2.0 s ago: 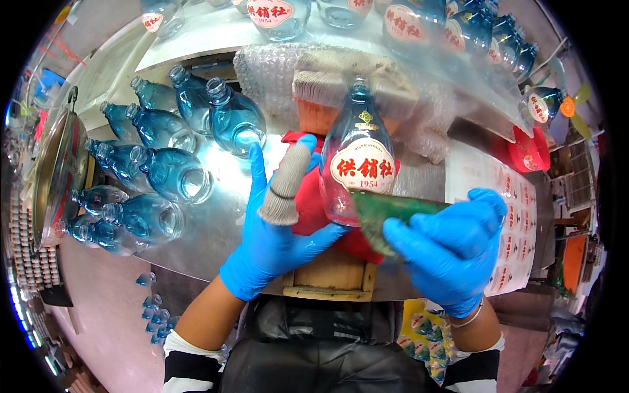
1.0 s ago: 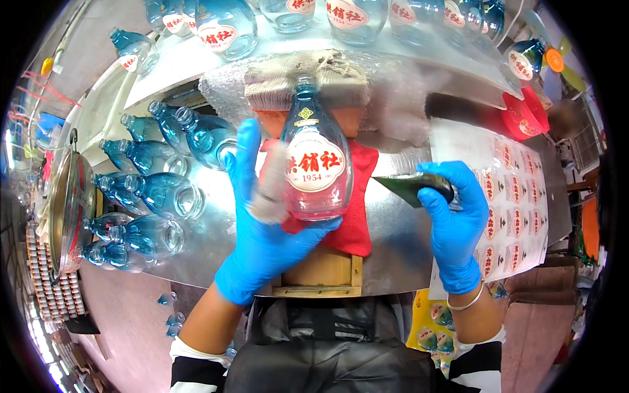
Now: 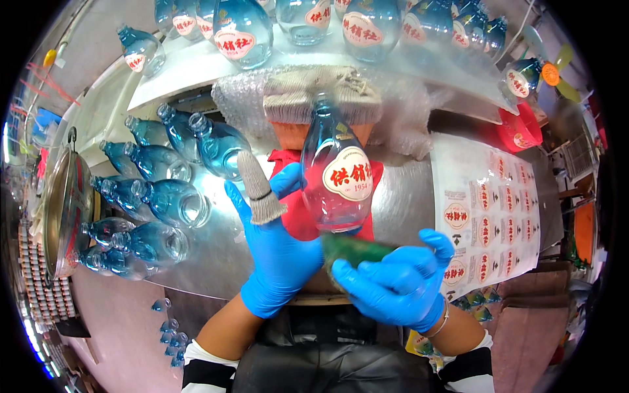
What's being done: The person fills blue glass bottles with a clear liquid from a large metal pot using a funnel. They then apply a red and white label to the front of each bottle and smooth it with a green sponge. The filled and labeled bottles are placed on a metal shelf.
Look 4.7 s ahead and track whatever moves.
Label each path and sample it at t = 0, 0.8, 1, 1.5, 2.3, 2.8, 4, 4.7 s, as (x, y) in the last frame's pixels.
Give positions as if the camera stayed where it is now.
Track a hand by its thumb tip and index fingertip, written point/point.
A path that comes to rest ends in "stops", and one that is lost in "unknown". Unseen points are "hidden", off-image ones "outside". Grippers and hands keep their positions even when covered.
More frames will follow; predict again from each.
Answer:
blue glass bottle: (336, 167) (362, 239) (440, 250) (499, 64) stops
green scraper pad: (352, 255) (466, 241) (518, 283) (533, 238) (538, 210) (487, 225) (502, 185) (502, 175)
blue glass bottle: (221, 147) (221, 147) (221, 147) (221, 147) (220, 150) (315, 145) (240, 156) (233, 137)
left hand: (343, 227)/(297, 167) (342, 284)/(342, 195) (358, 273)/(307, 159) (294, 261)/(284, 217) (235, 134)/(191, 123) (304, 137)/(268, 73) (282, 169)/(213, 135) (186, 112)/(166, 103)
right hand: (360, 276)/(344, 270) (410, 175)/(392, 157) (484, 224)/(486, 197) (506, 45)/(510, 48) (554, 169)/(541, 199) (491, 186)/(494, 171) (485, 171)/(487, 145) (491, 150)/(495, 147)

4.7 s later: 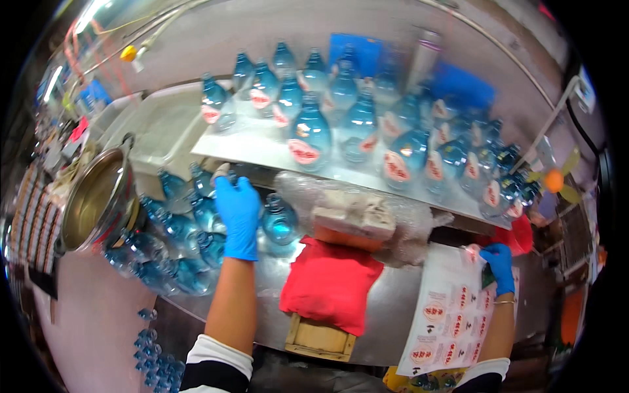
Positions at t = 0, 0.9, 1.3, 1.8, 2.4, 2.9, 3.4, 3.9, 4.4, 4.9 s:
green scraper pad: (487, 275) hidden hidden (476, 311) (393, 323) (384, 298) (383, 291) (368, 325) (359, 332) (383, 305)
blue glass bottle: (232, 187) (337, 260) (339, 270) (343, 265) stops
red and white label: (474, 253) (512, 236) (525, 229) (462, 284) (354, 299) (346, 274) (345, 270) stops
left hand: (242, 180)/(227, 164) (352, 241)/(331, 198) (345, 312)/(339, 256) (342, 306)/(326, 243) (324, 270)/(323, 236) (331, 288)/(327, 237) (342, 290)/(327, 238) (327, 279)/(324, 237) (328, 280)/(323, 239) (332, 289)/(324, 238)
right hand: (482, 253)/(486, 250) (524, 231)/(522, 232) (535, 223)/(535, 214) (477, 284)/(478, 278) (364, 276)/(362, 272) (358, 253)/(353, 249) (353, 246)/(351, 239) (357, 289)/(371, 288) (355, 288)/(361, 290) (402, 298)/(394, 291)

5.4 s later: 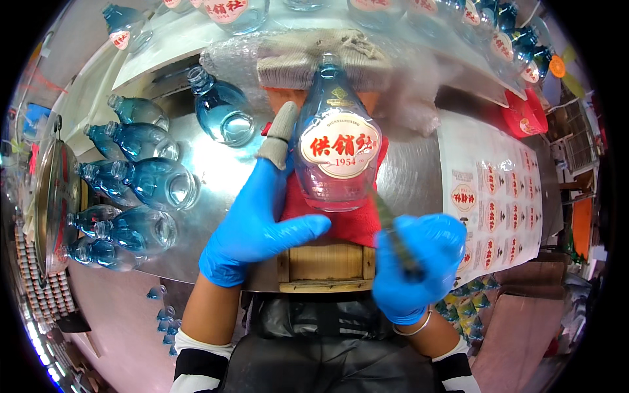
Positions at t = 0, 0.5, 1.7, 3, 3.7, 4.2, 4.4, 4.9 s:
green scraper pad: (396, 239) (342, 240) (377, 217) (394, 217) (389, 213) (404, 220) (406, 217) (395, 220)
red and white label: (341, 145) (357, 147) (337, 162) (343, 167) (337, 169) (351, 172) (348, 169) (340, 171)
left hand: (332, 212)/(295, 113) (331, 209)/(268, 117) (345, 88)/(356, 112) (325, 155)/(313, 113) (284, 117)/(319, 110) (315, 155)/(317, 126) (314, 148)/(310, 119) (304, 145)/(308, 119)
right hand: (378, 239)/(389, 223) (340, 274)/(322, 260) (383, 245)/(362, 254) (358, 162)/(382, 160) (352, 162)/(379, 160) (369, 152)/(383, 161) (371, 150)/(381, 160) (357, 167)/(378, 163)

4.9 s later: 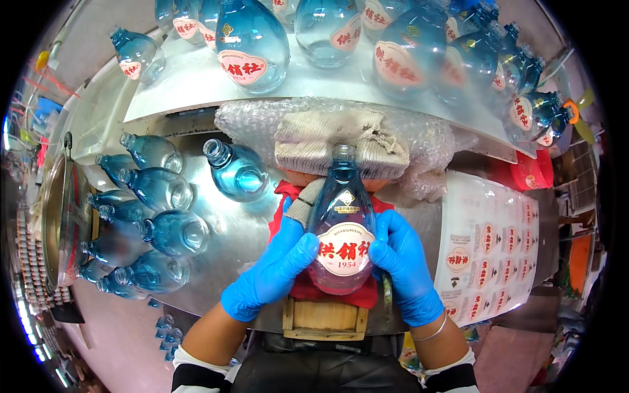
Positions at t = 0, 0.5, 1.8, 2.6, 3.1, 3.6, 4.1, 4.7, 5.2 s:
green scraper pad: (387, 295) (387, 289) (351, 262) (388, 249) (374, 302) (386, 301) (370, 289) (399, 252) (380, 229)
red and white label: (345, 250) (347, 247) (355, 234) (338, 242) (338, 242) (328, 236) (334, 240) (334, 231) (341, 237)
left hand: (316, 237)/(320, 187) (320, 216)/(327, 183) (353, 291)/(297, 202) (333, 284)/(304, 212) (338, 291)/(315, 216) (333, 286)/(330, 225) (346, 293)/(311, 209) (354, 286)/(351, 211) (343, 277)/(312, 203)
right hand: (360, 248)/(380, 240) (366, 228)/(375, 238) (381, 286)/(354, 290) (398, 231)/(408, 237) (350, 250)/(379, 253) (362, 245)/(368, 237) (356, 224)/(369, 230) (413, 197)/(389, 218) (389, 211)/(394, 209)

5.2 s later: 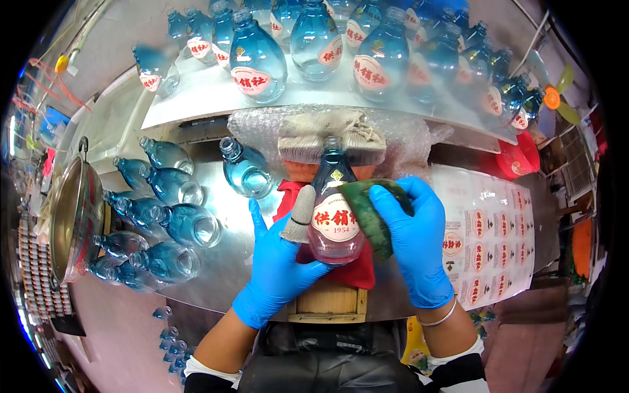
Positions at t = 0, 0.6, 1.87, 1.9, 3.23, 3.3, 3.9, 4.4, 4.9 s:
green scraper pad: (370, 208) (388, 246) (382, 211) (377, 194) (381, 266) (387, 261) (395, 268) (436, 300) (477, 280)
blue glass bottle: (335, 204) (339, 204) (338, 205) (339, 205) (187, 72) (189, 72) (180, 69) stops
blue glass bottle: (167, 156) (167, 156) (167, 156) (167, 156) hidden hidden hidden (146, 155) (169, 155)
red and white label: (336, 218) (344, 213) (340, 219) (341, 219) (196, 78) (198, 79) (192, 72) stops
left hand: (341, 258)/(310, 187) (348, 258)/(312, 192) (338, 266)/(311, 191) (337, 267)/(308, 189) (177, 30)/(175, 39) (183, 30)/(179, 39) (201, 120)/(185, 129) (129, 139)/(125, 141) (62, 168)/(60, 134)
right hand: (376, 191)/(381, 192) (403, 254)/(393, 254) (379, 212)/(383, 198) (377, 190)/(383, 175) (396, 243)/(377, 251) (403, 241)/(384, 249) (419, 224)/(393, 260) (433, 250)/(431, 283) (484, 243)/(484, 228)

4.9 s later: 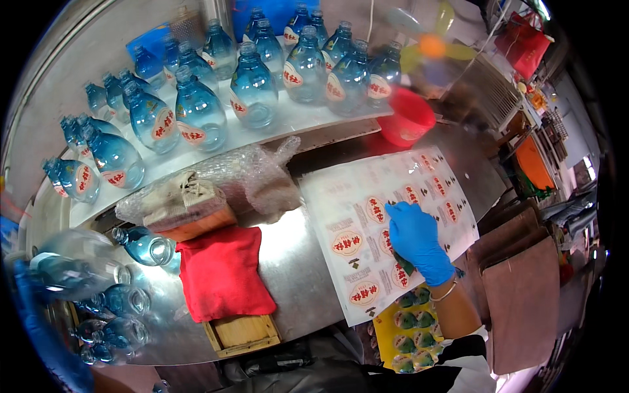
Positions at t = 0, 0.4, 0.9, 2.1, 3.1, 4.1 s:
green scraper pad: (404, 260) (403, 211) (403, 183) (370, 262) (296, 326) (432, 124)
blue glass bottle: (74, 265) (183, 258) (197, 249) (113, 271) (184, 257) (203, 261)
red and white label: hidden hidden hidden (328, 248) (255, 312) (415, 105)
left hand: (31, 284)/(22, 264) (176, 214)/(168, 191) (243, 295)/(193, 240) (111, 286)/(112, 251) (211, 266)/(200, 225) (175, 260)/(193, 239)
right hand: (396, 224)/(391, 209) (382, 186)/(370, 167) (377, 179)/(379, 155) (365, 233)/(336, 226) (263, 305)/(256, 291) (419, 99)/(420, 104)

